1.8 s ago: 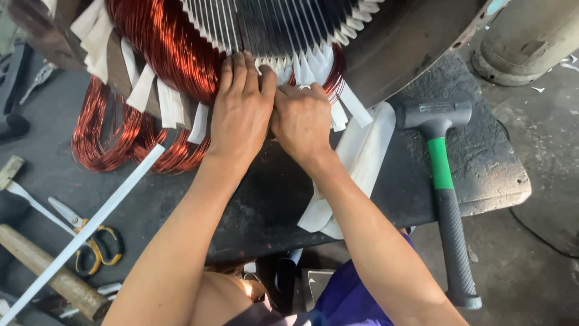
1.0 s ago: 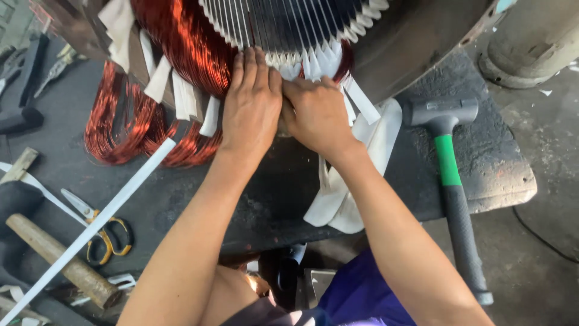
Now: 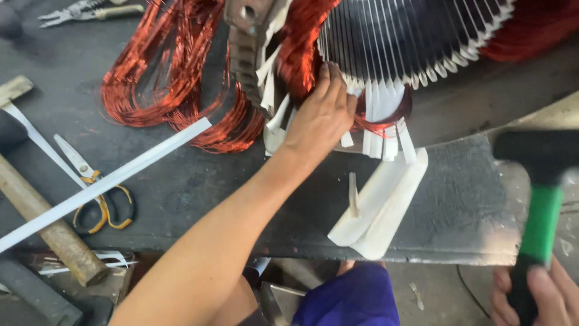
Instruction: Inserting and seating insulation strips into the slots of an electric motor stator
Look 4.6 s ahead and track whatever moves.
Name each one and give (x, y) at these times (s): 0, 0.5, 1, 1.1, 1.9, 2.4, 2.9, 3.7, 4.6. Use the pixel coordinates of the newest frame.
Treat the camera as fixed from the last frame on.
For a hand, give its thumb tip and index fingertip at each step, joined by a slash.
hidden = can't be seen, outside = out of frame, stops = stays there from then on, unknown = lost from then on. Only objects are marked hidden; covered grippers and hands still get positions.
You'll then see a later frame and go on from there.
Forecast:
black mallet with green handle band: (540, 231) (373, 50) (363, 50) (377, 49) (437, 121) (481, 230) (479, 220) stops
left hand: (329, 110)/(341, 91) (334, 99)/(332, 97) (342, 105)/(338, 80) (333, 101)/(331, 95) (328, 104)/(329, 99) (325, 103)/(327, 97) (325, 109)/(328, 104) (335, 105)/(334, 99) (333, 105)/(335, 97)
right hand: (533, 270)/(505, 265) (383, 69)/(380, 76) (373, 67)/(363, 85) (395, 59)/(392, 82) (444, 151)/(425, 138) (482, 271)/(495, 237) (514, 190)/(525, 173) (356, 129)/(363, 114) (360, 136)/(367, 113)

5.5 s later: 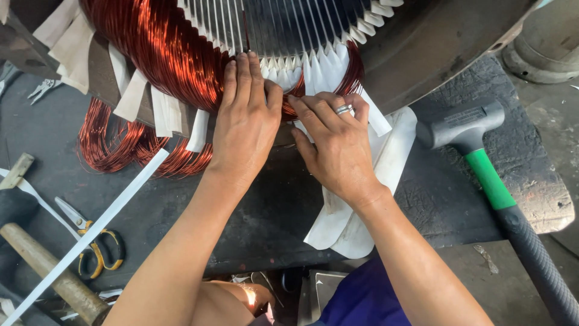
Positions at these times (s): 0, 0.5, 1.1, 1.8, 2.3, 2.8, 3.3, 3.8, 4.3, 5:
left hand: (267, 96)/(264, 87) (268, 96)/(265, 86) (267, 91)/(262, 73) (261, 94)/(259, 77) (263, 97)/(262, 74) (263, 94)/(261, 76) (263, 94)/(262, 76) (260, 93)/(259, 70) stops
right hand: (295, 127)/(292, 97) (292, 125)/(284, 100) (280, 104)/(268, 77) (263, 113)/(273, 113) (272, 110)/(282, 119) (276, 109)/(288, 120) (273, 110)/(284, 119) (283, 106)/(291, 116) (280, 108)/(288, 116) (275, 102)/(283, 113)

